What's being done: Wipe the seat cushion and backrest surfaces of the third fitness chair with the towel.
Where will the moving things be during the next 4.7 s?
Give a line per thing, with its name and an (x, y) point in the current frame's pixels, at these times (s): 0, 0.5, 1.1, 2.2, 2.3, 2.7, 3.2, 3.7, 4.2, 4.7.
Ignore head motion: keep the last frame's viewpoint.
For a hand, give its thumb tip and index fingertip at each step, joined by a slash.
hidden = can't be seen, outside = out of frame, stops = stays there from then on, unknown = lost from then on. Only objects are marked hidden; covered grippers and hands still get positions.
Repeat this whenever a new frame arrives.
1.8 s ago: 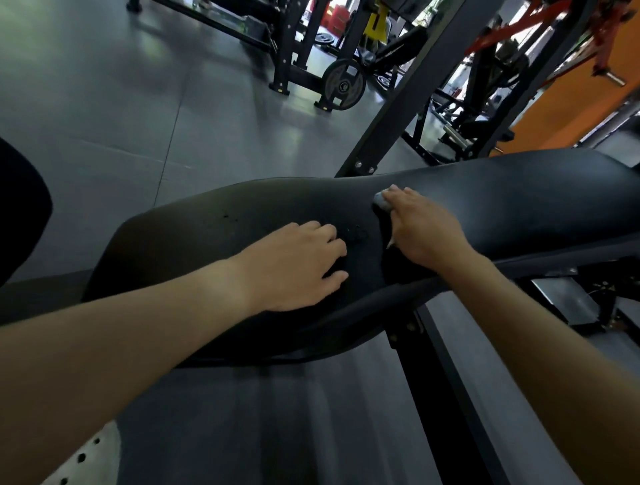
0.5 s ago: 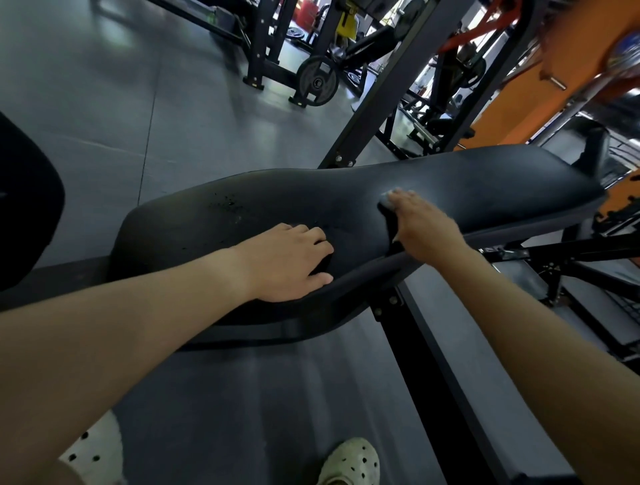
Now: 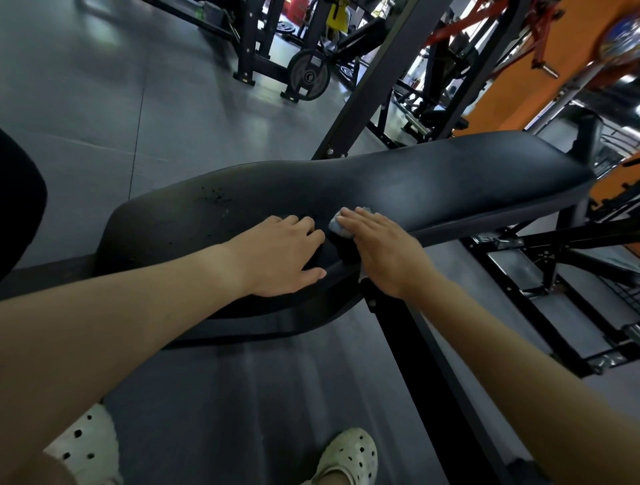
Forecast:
small light blue towel: (342, 225) (360, 219) (362, 224) (332, 208) (339, 199) (291, 228) (287, 213) (336, 194) (376, 202) (325, 241)
left hand: (330, 267)/(325, 234) (331, 267)/(321, 240) (326, 270)/(323, 233) (295, 278)/(288, 237) (294, 279)/(289, 236) (295, 277)/(292, 236) (297, 277)/(292, 234) (305, 278)/(292, 236) (311, 278)/(291, 239) (306, 281)/(286, 249)
right hand: (360, 243)/(343, 214) (373, 239)/(363, 215) (373, 245)/(365, 220) (347, 223)/(335, 197) (352, 209)/(345, 190) (310, 240)/(292, 214) (301, 230)/(285, 204) (344, 213)/(335, 188) (390, 213)/(380, 195) (342, 258)/(331, 234)

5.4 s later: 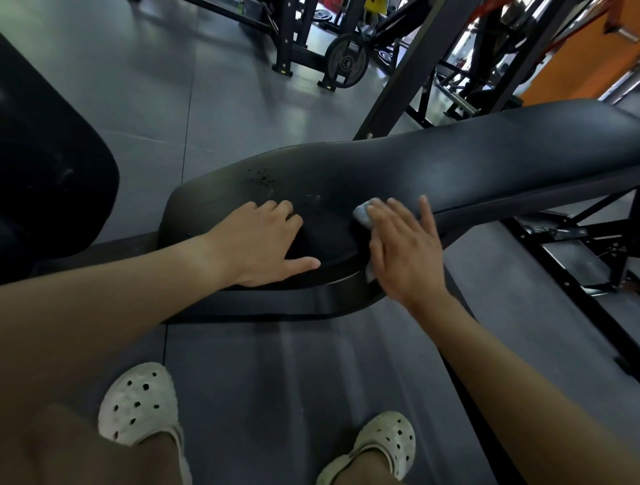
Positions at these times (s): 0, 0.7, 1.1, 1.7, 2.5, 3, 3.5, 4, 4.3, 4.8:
small light blue towel: (366, 216) (321, 197) (301, 209) (298, 198) (385, 208) (422, 202) (386, 217) (358, 235) (415, 217) (399, 241)
left hand: (321, 256)/(300, 216) (302, 252)/(298, 215) (300, 250)/(298, 214) (303, 247)/(294, 221) (308, 248)/(310, 226) (317, 250)/(315, 238) (323, 251)/(314, 240) (333, 262)/(314, 246) stops
right hand: (380, 232)/(374, 208) (333, 217)/(323, 181) (317, 219)/(301, 195) (306, 228)/(298, 188) (396, 227)/(389, 205) (427, 222)/(424, 199) (398, 240)/(394, 210) (359, 260)/(363, 228) (411, 235)/(414, 223) (394, 252)/(396, 248)

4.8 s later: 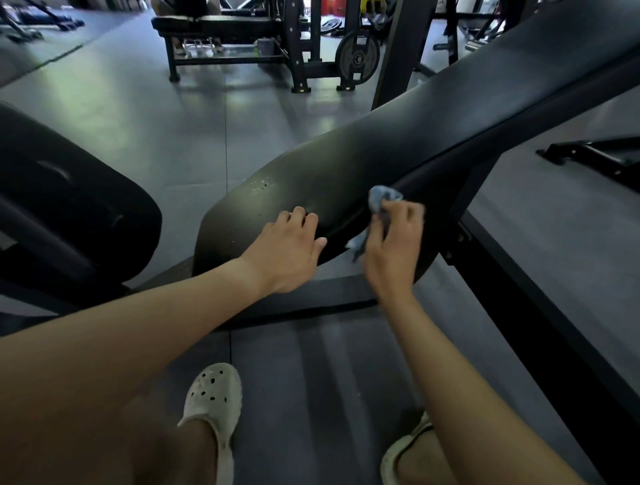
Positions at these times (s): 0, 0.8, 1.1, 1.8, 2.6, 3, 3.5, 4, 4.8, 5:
small light blue towel: (381, 204) (387, 205) (323, 250) (286, 223) (262, 226) (268, 212) (307, 169) (272, 199) (314, 173) (326, 173)
left hand: (321, 239)/(307, 231) (306, 246)/(302, 221) (286, 256)/(294, 225) (250, 257)/(248, 241) (244, 251)/(243, 224) (246, 251)/(243, 224) (249, 248)/(245, 221) (249, 247)/(245, 222) (253, 242)/(253, 219) (259, 237)/(262, 219)
right hand: (379, 215)/(379, 212) (378, 217)/(380, 213) (316, 257)/(315, 260) (284, 238)/(290, 225) (278, 256)/(264, 220) (279, 227)/(271, 205) (318, 186)/(311, 158) (292, 216)/(272, 188) (324, 201)/(318, 164) (333, 191)/(332, 164)

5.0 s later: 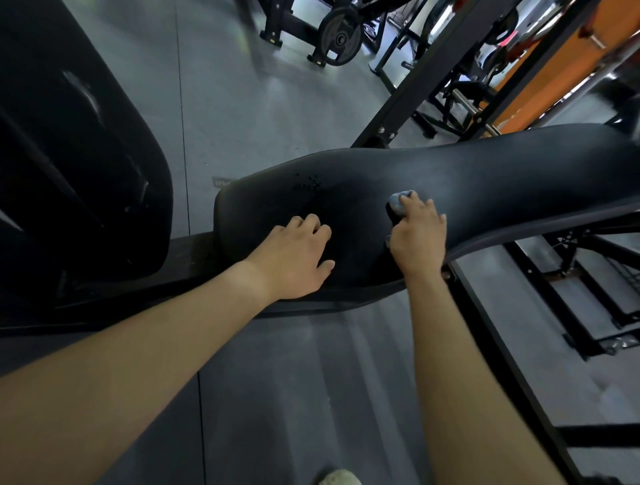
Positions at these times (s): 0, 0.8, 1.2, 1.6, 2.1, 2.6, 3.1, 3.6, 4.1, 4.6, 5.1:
small light blue towel: (400, 203) (337, 247) (354, 225) (282, 249) (240, 252) (231, 243) (221, 229) (254, 232) (308, 258) (247, 266) (349, 269)
left hand: (335, 259)/(327, 232) (317, 264)/(319, 237) (271, 266)/(266, 239) (253, 273)/(246, 239) (248, 276)/(234, 243) (248, 278)/(223, 246) (243, 282)/(222, 242) (246, 293)/(220, 243) (222, 290)/(237, 247) (224, 286)/(243, 252) (252, 289)/(269, 258)
right hand: (406, 226)/(405, 195) (344, 275)/(340, 243) (360, 246)/(361, 215) (304, 274)/(290, 241) (259, 279)/(241, 245) (248, 267)/(229, 242) (233, 253)/(214, 225) (266, 255)/(253, 230) (316, 281)/(317, 254) (257, 309)/(244, 265) (352, 302)/(359, 259)

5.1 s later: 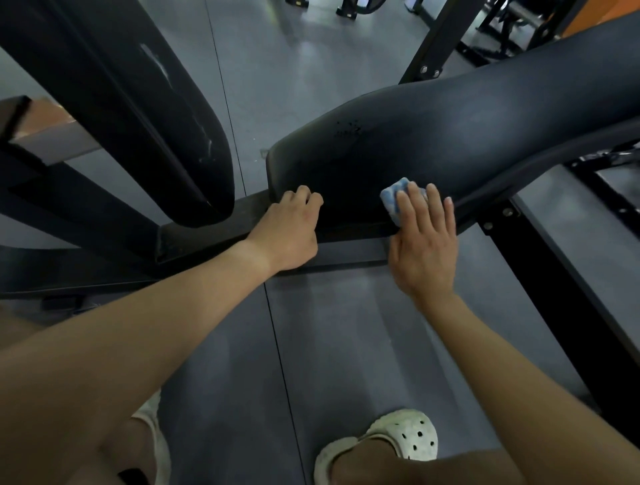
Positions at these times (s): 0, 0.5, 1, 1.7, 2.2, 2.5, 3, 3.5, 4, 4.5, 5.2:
small light blue towel: (398, 201) (344, 210) (369, 197) (371, 157) (317, 166) (324, 144) (297, 151) (317, 139) (390, 138) (362, 129) (307, 140)
left hand: (309, 229)/(320, 201) (306, 223)/(319, 199) (301, 219)/(315, 199) (306, 207)/(293, 186) (307, 206)/(292, 189) (305, 208)/(291, 191) (304, 209)/(290, 193) (311, 187)/(295, 179) (344, 162)/(340, 162) (343, 170)/(345, 154) (307, 209)/(290, 186)
right hand: (403, 233)/(407, 190) (364, 232)/(352, 199) (372, 221)/(376, 187) (373, 186)/(375, 147) (343, 194)/(317, 153) (336, 166)/(324, 139) (322, 162)/(297, 143) (342, 154)/(316, 128) (413, 162)/(392, 124) (377, 150)/(360, 122) (324, 151)/(302, 136)

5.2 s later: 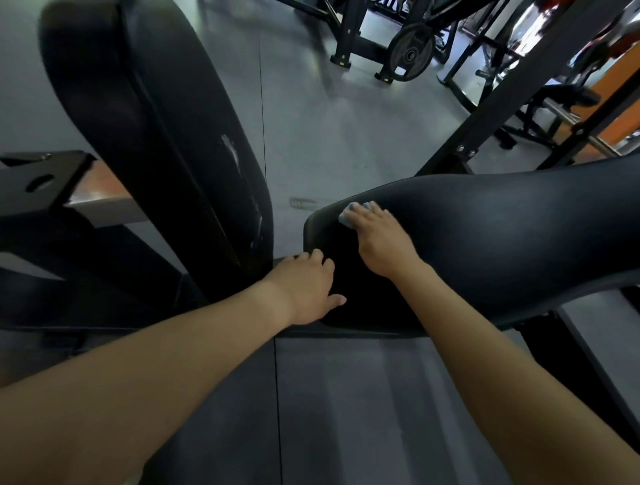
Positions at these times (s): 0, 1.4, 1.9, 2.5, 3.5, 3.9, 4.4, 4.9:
small light blue towel: (350, 216) (339, 256) (297, 250) (268, 251) (248, 192) (268, 248) (220, 232) (217, 196)
left hand: (344, 295)/(328, 264) (345, 295)/(326, 275) (275, 298)/(278, 290) (206, 250)/(218, 226) (209, 236)/(223, 219) (207, 248)/(222, 228) (158, 216)/(184, 170) (179, 229)/(202, 178)
right hand: (366, 231)/(345, 211) (352, 276)/(336, 248) (308, 219)/(294, 219) (275, 251)/(263, 253) (255, 185)/(235, 205) (277, 243)/(262, 258) (234, 232)/(239, 189) (206, 214)/(227, 170)

